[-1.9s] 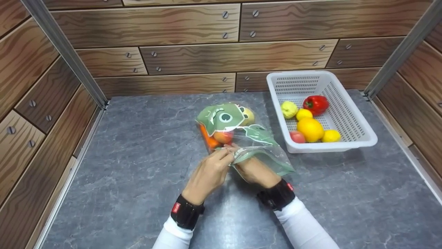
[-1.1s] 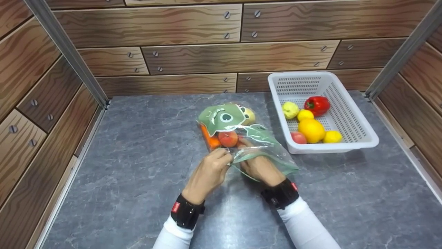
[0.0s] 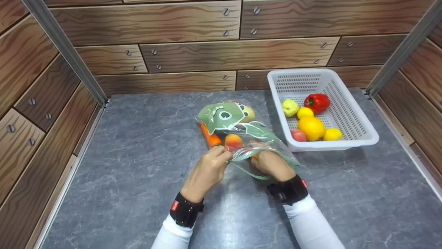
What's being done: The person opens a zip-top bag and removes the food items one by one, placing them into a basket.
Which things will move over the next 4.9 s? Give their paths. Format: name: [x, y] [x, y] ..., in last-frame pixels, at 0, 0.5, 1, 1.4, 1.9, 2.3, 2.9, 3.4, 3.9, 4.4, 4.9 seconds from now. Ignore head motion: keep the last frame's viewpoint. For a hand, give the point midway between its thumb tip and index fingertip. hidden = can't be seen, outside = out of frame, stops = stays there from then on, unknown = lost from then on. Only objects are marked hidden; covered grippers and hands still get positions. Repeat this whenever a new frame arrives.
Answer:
red and yellow mango: [254, 158] [256, 163] [280, 151] [306, 125] [308, 124] [306, 125] [300, 129] [297, 132] stops
right hand: [258, 159] [260, 164] [283, 151] [311, 128] [313, 126] [310, 127] [305, 129] [307, 127] [298, 130] [271, 153] [255, 172]

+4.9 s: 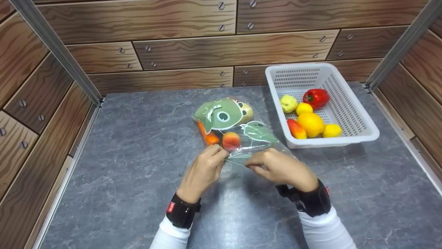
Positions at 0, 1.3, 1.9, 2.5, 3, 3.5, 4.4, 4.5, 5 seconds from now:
red-orange peach: [231, 142] [229, 141] [235, 141] [232, 144] [236, 151] [240, 156] [249, 160] [251, 160] [259, 163]
right hand: [253, 170] [235, 151] [240, 150] [239, 153] [240, 157] [243, 159] [255, 163] [256, 164] [261, 166]

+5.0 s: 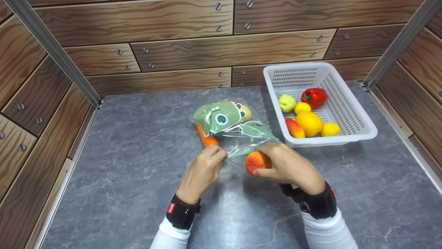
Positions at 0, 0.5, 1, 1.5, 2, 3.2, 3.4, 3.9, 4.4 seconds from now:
red-orange peach: [258, 163] [267, 152] [297, 125] [330, 110] [330, 113] [331, 127] [332, 131] stops
right hand: [260, 166] [270, 155] [301, 130] [333, 115] [335, 115] [339, 121] [340, 118] [325, 116] [285, 135]

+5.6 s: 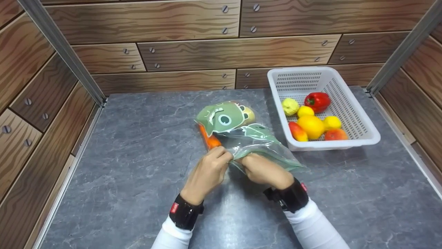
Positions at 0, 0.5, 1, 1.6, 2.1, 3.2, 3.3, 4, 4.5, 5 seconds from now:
orange carrot with green top: [210, 138] [210, 138] [210, 138] [219, 141] [224, 144] [236, 156] [237, 156] [259, 149] [281, 133] [305, 112]
left hand: [236, 163] [237, 164] [235, 164] [238, 164] [238, 161] [227, 158] stops

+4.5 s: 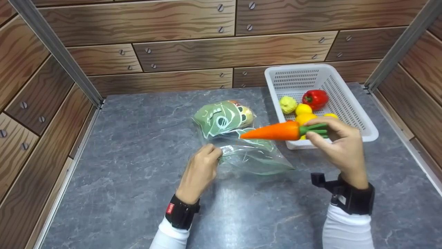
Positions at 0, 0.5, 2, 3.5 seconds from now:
orange carrot with green top: [278, 131] [303, 111] [292, 115] [290, 115]
right hand: [312, 133] [331, 119] [309, 127] [253, 174]

